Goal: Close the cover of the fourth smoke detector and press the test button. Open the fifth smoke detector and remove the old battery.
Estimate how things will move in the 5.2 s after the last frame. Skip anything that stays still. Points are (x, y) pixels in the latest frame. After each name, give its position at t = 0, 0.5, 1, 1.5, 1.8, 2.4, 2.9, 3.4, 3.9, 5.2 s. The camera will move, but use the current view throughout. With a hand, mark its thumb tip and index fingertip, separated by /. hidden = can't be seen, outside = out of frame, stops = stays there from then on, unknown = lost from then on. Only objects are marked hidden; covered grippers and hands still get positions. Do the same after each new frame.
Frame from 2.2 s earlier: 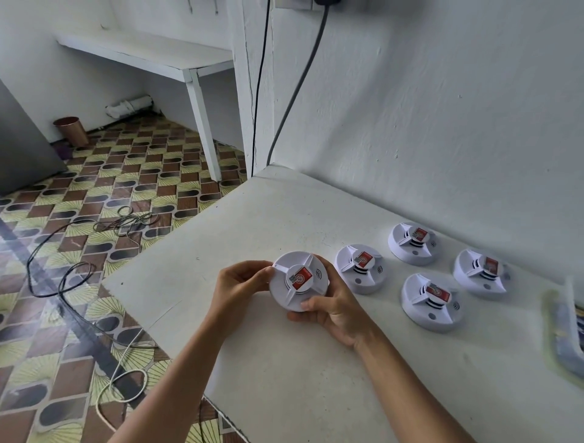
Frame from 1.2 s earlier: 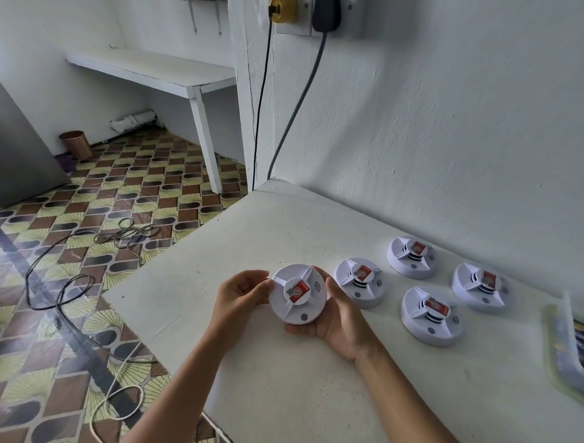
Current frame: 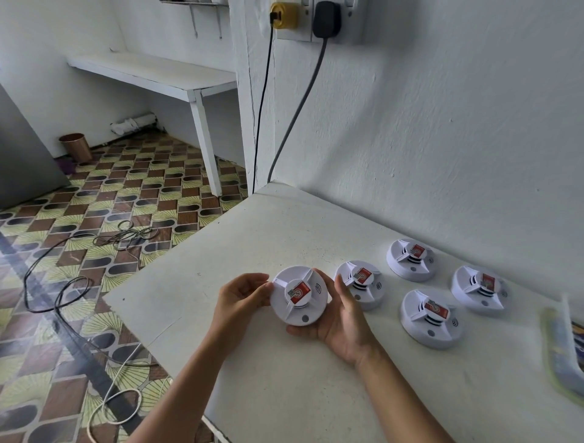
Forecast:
white round smoke detector: (298, 295) (299, 295) (298, 295) (299, 295) (299, 295) (303, 292) (314, 316) (335, 229) (357, 224) (368, 226)
left hand: (271, 285)/(270, 282) (270, 285)/(271, 281) (270, 286)/(271, 282) (269, 286)/(269, 282) (269, 286)/(269, 281) (269, 284)/(270, 283) (287, 298)/(277, 272) (341, 257)/(340, 217) (358, 254)/(361, 232) (427, 276)/(433, 250)
right hand: (327, 274)/(301, 273) (326, 274)/(298, 273) (327, 275)/(299, 273) (326, 276)/(300, 272) (325, 277)/(301, 275) (325, 276)/(302, 274) (328, 283)/(298, 287) (351, 222)/(332, 227) (391, 264)/(406, 239) (468, 242)/(471, 233)

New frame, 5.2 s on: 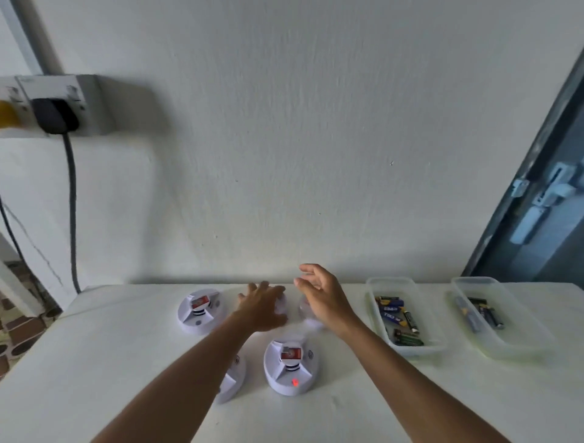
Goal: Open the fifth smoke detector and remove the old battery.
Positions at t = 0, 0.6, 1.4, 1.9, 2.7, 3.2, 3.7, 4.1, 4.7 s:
white round smoke detector: (276, 305) (255, 285) (252, 293) (259, 292) (292, 271) (299, 273) (299, 268) (282, 280) (248, 292)
white detector back cover plate: hidden (264, 284) (258, 291) (261, 290) (290, 271) (298, 273) (296, 268) (282, 279) (254, 291)
left hand: (286, 317)/(283, 289) (248, 272)/(272, 271) (247, 273)/(266, 266) (248, 278)/(274, 271) (302, 281)/(284, 264) (315, 280)/(289, 261) (308, 269)/(287, 259) (246, 247)/(263, 268) (237, 271)/(266, 275)
right hand: (296, 280)/(297, 268) (258, 296)/(267, 275) (248, 318)/(265, 276) (279, 248)/(272, 260) (313, 256)/(290, 252) (316, 259)/(299, 255) (312, 256)/(299, 260) (305, 247)/(272, 264) (246, 306)/(252, 264)

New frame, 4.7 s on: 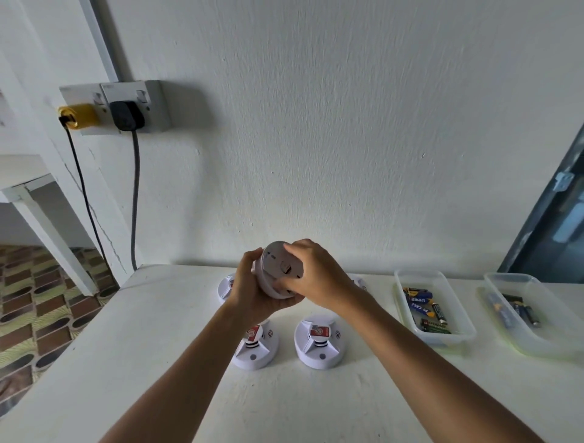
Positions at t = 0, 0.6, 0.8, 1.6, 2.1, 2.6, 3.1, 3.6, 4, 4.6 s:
white round smoke detector: (277, 269) (282, 283) (283, 286) (276, 285) (270, 282) (264, 278) (232, 277) (341, 268) (468, 269) (522, 270)
white detector back cover plate: (283, 268) (287, 280) (287, 283) (282, 282) (279, 275) (286, 251) (278, 296) (273, 299) stops
old black AA battery: hidden hidden hidden hidden hidden (272, 289) (245, 286) (354, 279) (481, 280) (524, 276)
old black AA battery: hidden hidden hidden hidden hidden (269, 283) (241, 279) (350, 272) (476, 272) (527, 276)
left hand: (268, 251)/(294, 256) (278, 263)/(297, 276) (280, 267)/(297, 280) (273, 265)/(292, 278) (270, 261)/(287, 271) (258, 259)/(284, 268) (221, 260)/(245, 265) (329, 250)/(356, 255) (454, 251)/(481, 256) (521, 254)/(515, 257)
right hand: (275, 282)/(281, 246) (279, 294)/(293, 266) (278, 298)/(295, 269) (275, 297)/(284, 266) (267, 289)/(279, 253) (269, 264)/(282, 253) (278, 302)/(284, 298) (363, 278)/(360, 273) (479, 280)/(479, 275) (524, 279)/(535, 277)

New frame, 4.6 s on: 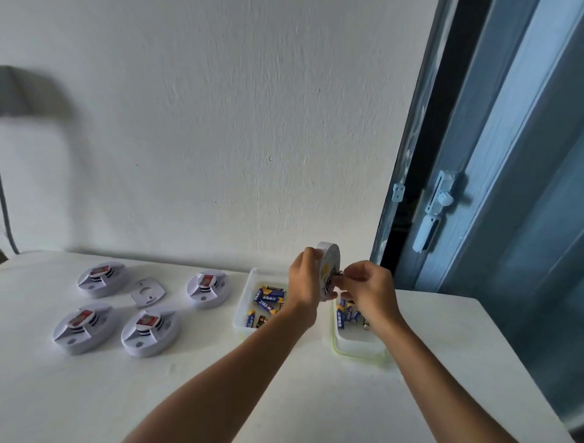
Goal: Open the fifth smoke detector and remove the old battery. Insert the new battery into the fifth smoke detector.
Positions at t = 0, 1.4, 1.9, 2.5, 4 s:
white round smoke detector: (327, 270) (317, 270) (309, 269) (308, 273) (216, 268)
left hand: (319, 255)/(331, 259) (308, 253)/(334, 262) (302, 252)/(326, 259) (300, 253)/(320, 261) (203, 251)/(228, 255)
right hand: (334, 280)/(344, 279) (320, 282)/(320, 271) (327, 287)/(316, 275) (357, 302)/(359, 306) (243, 275)/(252, 267)

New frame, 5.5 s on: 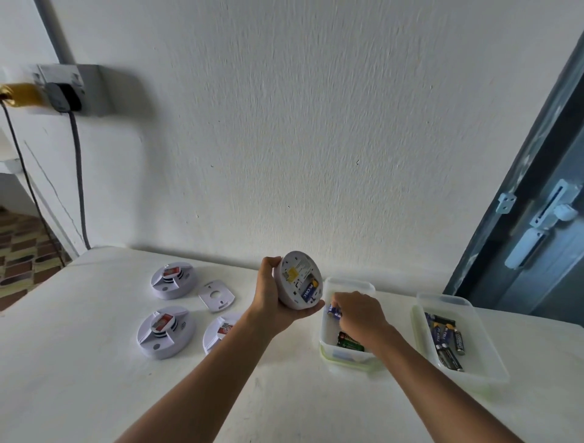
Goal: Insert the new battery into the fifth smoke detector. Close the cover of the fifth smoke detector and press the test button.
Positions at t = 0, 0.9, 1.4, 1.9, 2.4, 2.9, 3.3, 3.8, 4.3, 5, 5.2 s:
white round smoke detector: (298, 280) (299, 278) (308, 271) (305, 263) (296, 259) (291, 265) (292, 266) (291, 269) (272, 290) (150, 277) (133, 276)
blue and yellow AA battery: (310, 290) (319, 283) (324, 279) (309, 285) (298, 286) (291, 291) (290, 295) (291, 298) (279, 316) (161, 289) (148, 283)
blue and yellow AA battery: (335, 311) (311, 277) (320, 272) (302, 274) (293, 272) (290, 277) (295, 279) (294, 282) (272, 303) (158, 281) (144, 277)
left hand: (286, 263)/(309, 266) (287, 258)/(310, 266) (292, 253)/(324, 257) (294, 231)/(331, 254) (279, 220)/(323, 239) (276, 225)/(321, 245) (275, 224)/(317, 245) (276, 228)/(319, 250) (254, 249)/(300, 267) (138, 255)/(171, 264) (119, 259)/(152, 263)
right hand: (343, 312)/(337, 305) (299, 286)/(306, 285) (300, 282)/(328, 253) (306, 265)/(304, 233) (305, 265)/(295, 223) (301, 277)/(290, 229) (302, 296)/(293, 226) (304, 298)/(292, 228) (289, 300)/(270, 253) (220, 262)/(217, 254) (204, 299)/(223, 281)

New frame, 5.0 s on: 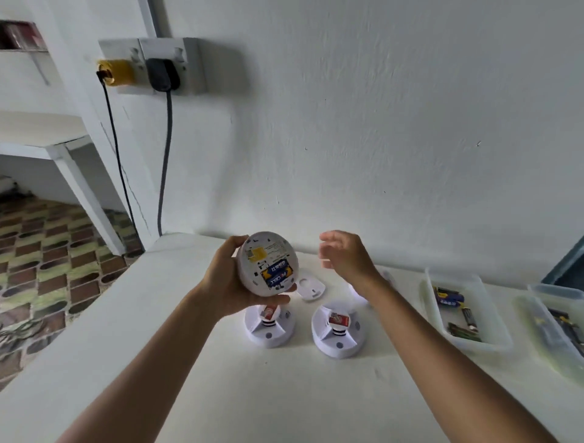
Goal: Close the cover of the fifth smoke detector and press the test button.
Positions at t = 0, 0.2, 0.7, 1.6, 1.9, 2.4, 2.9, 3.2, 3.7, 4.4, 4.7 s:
white round smoke detector: (267, 264) (242, 262) (233, 270) (220, 271) (220, 273) (214, 264) (208, 265) (207, 267) (203, 270) (210, 320) (190, 354)
white detector back cover plate: (309, 286) (300, 280) (277, 259) (219, 267) (216, 270) (208, 262) (200, 264) (197, 266) (194, 270) (200, 322) (178, 356)
blue and yellow AA battery: (279, 277) (258, 270) (248, 278) hidden hidden hidden hidden hidden hidden hidden hidden
blue and yellow AA battery: (276, 269) (253, 264) (244, 272) hidden hidden hidden hidden hidden hidden hidden hidden
left hand: (255, 241)/(285, 250) (229, 245)/(258, 250) (220, 252)/(251, 258) (207, 245)/(239, 250) (204, 241)/(240, 250) (197, 254)/(222, 248) (183, 237)/(206, 240) (180, 239)/(205, 242) (180, 240)/(202, 242) (210, 299)/(195, 277) (191, 353)/(180, 334)
right hand: (324, 249)/(317, 241) (296, 287)/(308, 269) (275, 270)/(289, 243) (223, 283)/(223, 248) (205, 280)/(220, 255) (225, 257)/(229, 256) (227, 257)/(222, 269) (226, 259)/(218, 269) (218, 266)/(211, 278) (228, 293)/(195, 294) (208, 331)/(176, 328)

